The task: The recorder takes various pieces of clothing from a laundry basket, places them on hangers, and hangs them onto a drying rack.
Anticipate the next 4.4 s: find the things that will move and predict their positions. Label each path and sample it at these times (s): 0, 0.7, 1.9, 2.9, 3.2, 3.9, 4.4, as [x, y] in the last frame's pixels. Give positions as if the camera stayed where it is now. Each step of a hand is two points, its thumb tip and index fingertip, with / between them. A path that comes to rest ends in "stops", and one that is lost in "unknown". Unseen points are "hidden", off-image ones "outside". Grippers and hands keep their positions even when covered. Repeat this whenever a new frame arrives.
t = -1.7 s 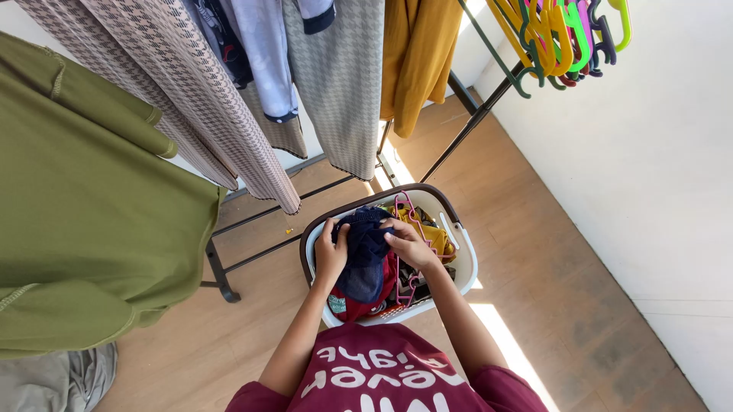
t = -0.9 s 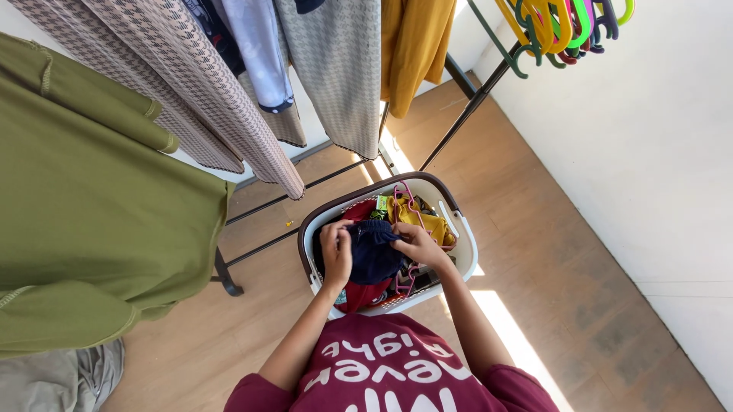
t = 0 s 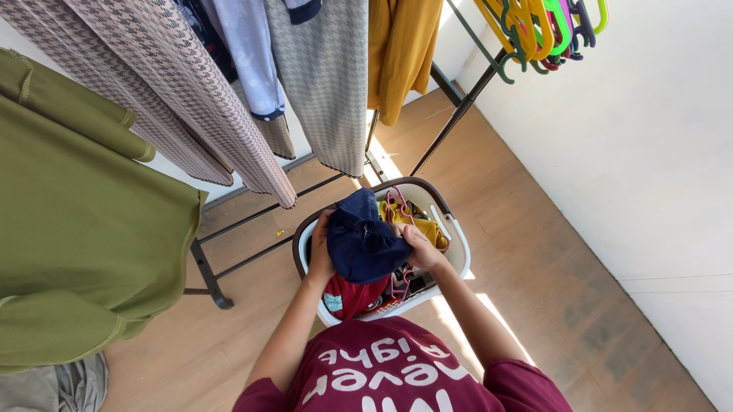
navy blue shorts: [364, 238] [381, 223] [380, 238] [375, 236] [367, 235] [361, 239] [363, 246]
left hand: [348, 226]/[343, 214] [353, 257]/[359, 235] [358, 233]/[356, 231] [371, 240]/[349, 247] [371, 242]/[360, 246] [342, 238]/[332, 238] [339, 233]/[330, 236]
right hand: [409, 225]/[405, 244] [398, 238]/[405, 208] [402, 231]/[409, 231] [384, 256]/[385, 250] [380, 244]/[376, 231] [369, 232]/[371, 221] [353, 244]/[349, 231]

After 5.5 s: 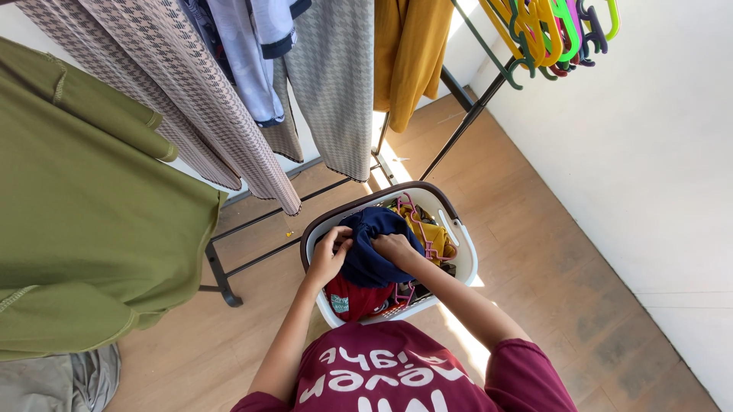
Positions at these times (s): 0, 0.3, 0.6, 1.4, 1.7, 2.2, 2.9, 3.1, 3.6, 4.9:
navy blue shorts: [376, 245] [383, 243] [396, 238] [385, 236] [383, 240] [384, 245] [375, 240] [379, 237] [375, 248] [382, 233]
left hand: [351, 242]/[349, 231] [362, 268]/[359, 234] [372, 253]/[363, 237] [358, 246]/[357, 215] [359, 224]/[351, 223] [360, 226]/[365, 222] [353, 230]/[351, 222] [358, 248]/[347, 232] [363, 217]/[362, 219] [363, 257]/[356, 253]
right hand: [375, 246]/[375, 246] [409, 223]/[407, 221] [450, 192]/[448, 191] [382, 270]/[381, 218] [380, 244]/[396, 244] [373, 242]/[369, 233] [381, 240]/[380, 234] [362, 253]/[366, 240] [384, 235]/[383, 222] [373, 280]/[364, 235]

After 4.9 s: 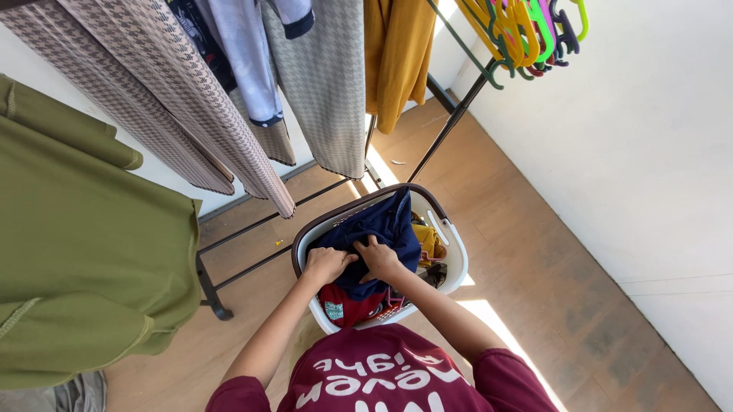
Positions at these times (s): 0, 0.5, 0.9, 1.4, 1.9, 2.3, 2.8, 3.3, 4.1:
navy blue shorts: [372, 238] [375, 237] [361, 241] [359, 238] [360, 226] [362, 231] [376, 238] [364, 230] [350, 220]
small pink hanger: [401, 276] [401, 276] [401, 276] [401, 276] [401, 276] [401, 276] [401, 276] [401, 276] [427, 257]
left hand: [354, 263]/[347, 259] [355, 250]/[353, 244] [304, 203]/[310, 215] [290, 194]/[294, 204] [360, 262]/[352, 253] [368, 277]/[367, 266] [328, 298]/[331, 296] [317, 229]/[305, 219] [326, 196]/[313, 189]
right hand: [365, 285]/[354, 240] [369, 267]/[364, 252] [372, 249]/[375, 234] [371, 248]/[363, 232] [418, 215]/[415, 207] [411, 209]/[413, 211] [448, 185]/[443, 190] [430, 257]/[430, 257] [435, 247]/[449, 240]

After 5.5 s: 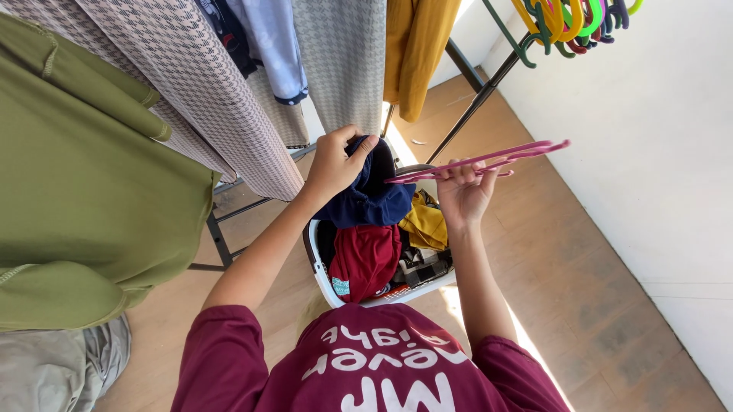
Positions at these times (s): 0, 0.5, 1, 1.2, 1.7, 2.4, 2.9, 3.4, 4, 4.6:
navy blue shorts: [366, 192] [363, 197] [372, 197] [374, 198] [378, 196] [379, 206] [381, 200] [384, 206] [408, 161] [412, 184]
small pink hanger: [479, 162] [383, 163] [385, 174] [386, 172] [390, 171] [387, 186] [391, 182] [385, 189] [470, 145] [461, 145]
left hand: [378, 138]/[364, 151] [343, 162]/[347, 147] [318, 145]/[307, 145] [324, 149]/[309, 146] [328, 150]/[308, 138] [335, 158]/[327, 152] [341, 150]/[331, 162] [344, 151]/[340, 159] [355, 174]/[349, 165] [324, 199]/[317, 172]
right hand: [504, 165]/[481, 173] [413, 169]/[408, 166] [413, 171]/[414, 172] [411, 168]/[414, 171] [416, 164]/[418, 167] [405, 178]/[408, 177] [407, 172]/[406, 179] [403, 184]/[405, 184] [492, 132]/[479, 147] [471, 139]/[476, 141]

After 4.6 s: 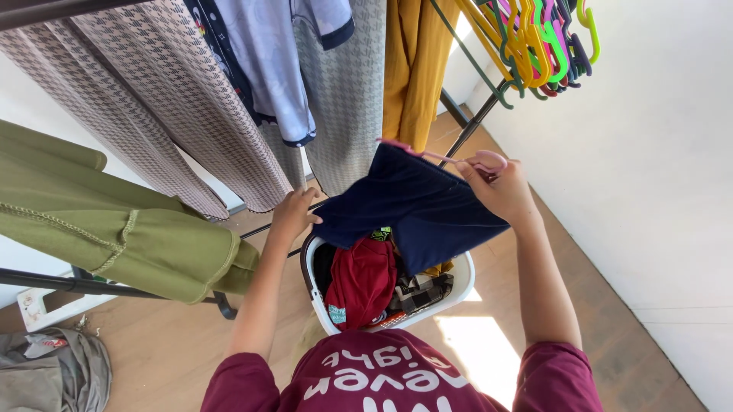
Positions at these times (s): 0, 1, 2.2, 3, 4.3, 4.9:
navy blue shorts: [407, 206] [394, 196] [469, 212] [267, 144] [121, 167] outside
small pink hanger: [452, 164] [432, 147] [493, 137] outside outside outside
left hand: [322, 222]/[315, 196] [343, 177]/[343, 149] [318, 190]/[318, 186] [243, 23]/[245, 38] [238, 11]/outside outside
right hand: [460, 163]/[465, 165] [453, 147]/[447, 154] [495, 139]/[497, 143] [329, 39]/outside [271, 9]/outside [116, 47]/outside

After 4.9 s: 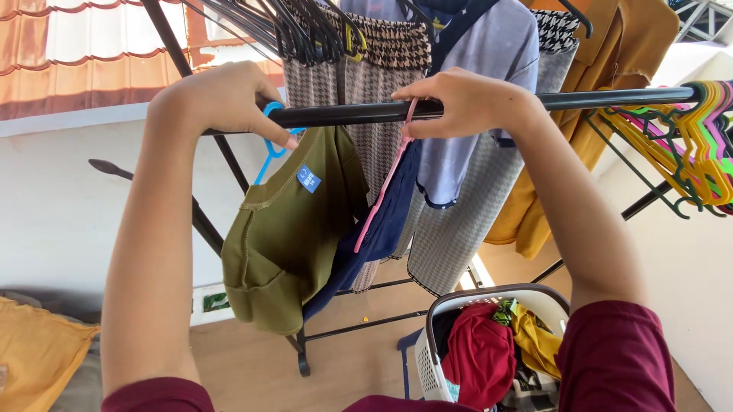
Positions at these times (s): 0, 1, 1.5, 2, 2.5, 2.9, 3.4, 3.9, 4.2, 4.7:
navy blue shorts: [378, 223] [367, 227] [398, 220] [548, 208] [652, 204] [694, 209] [732, 219] stops
small pink hanger: [389, 177] [370, 175] [406, 159] [626, 125] outside outside outside stops
lime green and pink hanger pair: outside outside outside outside outside outside outside outside outside [671, 161]
left hand: [284, 152]/[264, 127] [273, 143]/[274, 108] [315, 138]/[311, 93] [494, 113]/[482, 74] [606, 96]/[603, 77] [700, 81]/[689, 72] [722, 85]/[726, 82] outside outside/[717, 119] [634, 115]/[601, 121]
right hand: [409, 135]/[396, 93] [369, 132]/[331, 94] [394, 134]/[357, 94] [553, 104]/[547, 62] [705, 117]/[698, 124] [696, 132]/[684, 144] outside outside [680, 166]/[672, 190] [605, 149]/[614, 166]

